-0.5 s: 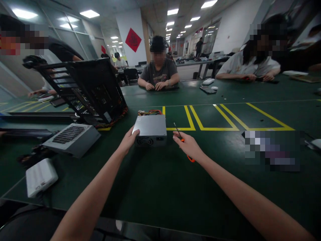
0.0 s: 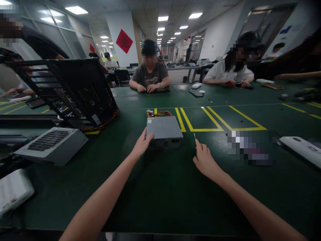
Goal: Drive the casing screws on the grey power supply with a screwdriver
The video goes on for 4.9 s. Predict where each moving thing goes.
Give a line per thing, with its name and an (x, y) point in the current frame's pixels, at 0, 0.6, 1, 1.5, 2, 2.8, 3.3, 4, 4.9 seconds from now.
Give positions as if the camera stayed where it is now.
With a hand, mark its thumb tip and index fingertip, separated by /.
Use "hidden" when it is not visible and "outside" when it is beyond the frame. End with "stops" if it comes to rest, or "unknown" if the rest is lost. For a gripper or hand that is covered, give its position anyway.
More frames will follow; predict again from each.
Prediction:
orange and black screwdriver: (200, 150) (214, 163) (200, 175) (189, 190) (186, 190) (185, 191) (193, 185) (190, 172) (186, 170)
left hand: (153, 134)/(152, 125) (158, 158)/(159, 154) (158, 160)/(158, 159) (158, 158)/(159, 159) (159, 158)/(160, 159) (161, 159)/(163, 161) (173, 156)/(172, 152) (166, 154)/(168, 150) (166, 154)/(168, 150)
right hand: (195, 156)/(195, 140) (215, 168)/(214, 155) (201, 179)/(197, 166) (188, 194)/(183, 181) (186, 195)/(181, 181) (186, 196)/(179, 182) (192, 188)/(190, 176) (189, 174)/(189, 166) (185, 173)/(186, 164)

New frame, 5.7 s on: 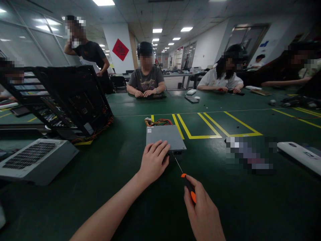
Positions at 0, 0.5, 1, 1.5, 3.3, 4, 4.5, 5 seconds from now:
orange and black screwdriver: (188, 183) (186, 183) (182, 184) (176, 180) (170, 184) (171, 179) (172, 184) (173, 183)
left hand: (167, 156)/(172, 146) (167, 156)/(171, 146) (162, 155)/(168, 147) (159, 153)/(164, 144) stops
right hand: (188, 191)/(184, 177) (187, 188)/(184, 178) (187, 200)/(175, 184) (182, 200)/(168, 193) (174, 213)/(168, 193) (176, 211)/(168, 197) (175, 215)/(168, 196) (177, 213)/(170, 197)

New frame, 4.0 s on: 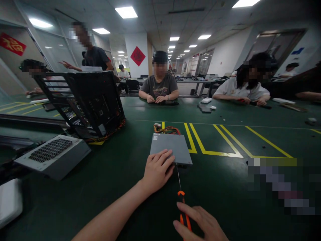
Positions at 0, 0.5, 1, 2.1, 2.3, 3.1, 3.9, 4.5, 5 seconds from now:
orange and black screwdriver: (183, 204) (184, 210) (185, 210) (185, 210) (184, 210) (186, 209) (184, 209) (181, 209) (178, 210)
left hand: (173, 166)/(175, 158) (172, 168)/(175, 159) (173, 168)/(175, 160) (173, 168)/(175, 159) (173, 168)/(175, 160) (173, 167)/(175, 160) (173, 167)/(177, 157) (167, 167)/(170, 157) (167, 166)/(170, 157)
right hand: outside/(179, 226) outside/(179, 226) outside/(181, 228) outside/(183, 226) outside/(180, 224) outside/(185, 231) outside/(177, 225) outside/(176, 223) outside/(172, 223)

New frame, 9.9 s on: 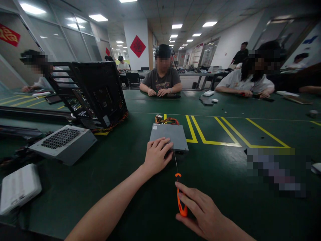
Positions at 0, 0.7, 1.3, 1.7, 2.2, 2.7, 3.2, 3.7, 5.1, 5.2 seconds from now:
right hand: (182, 216)/(177, 196) (182, 217)/(173, 196) (183, 214)/(176, 197) (182, 216)/(174, 196) (181, 215)/(173, 196) (181, 216)/(174, 196) (183, 217)/(176, 194) (188, 215)/(182, 192) (182, 189)/(184, 179) (177, 185)/(180, 181)

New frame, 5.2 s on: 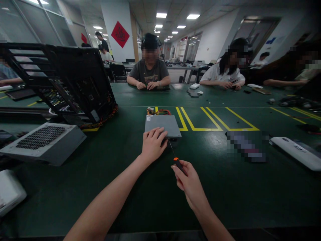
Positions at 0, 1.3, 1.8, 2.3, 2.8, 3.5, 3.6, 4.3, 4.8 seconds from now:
right hand: (175, 167)/(177, 163) (176, 161)/(171, 163) stops

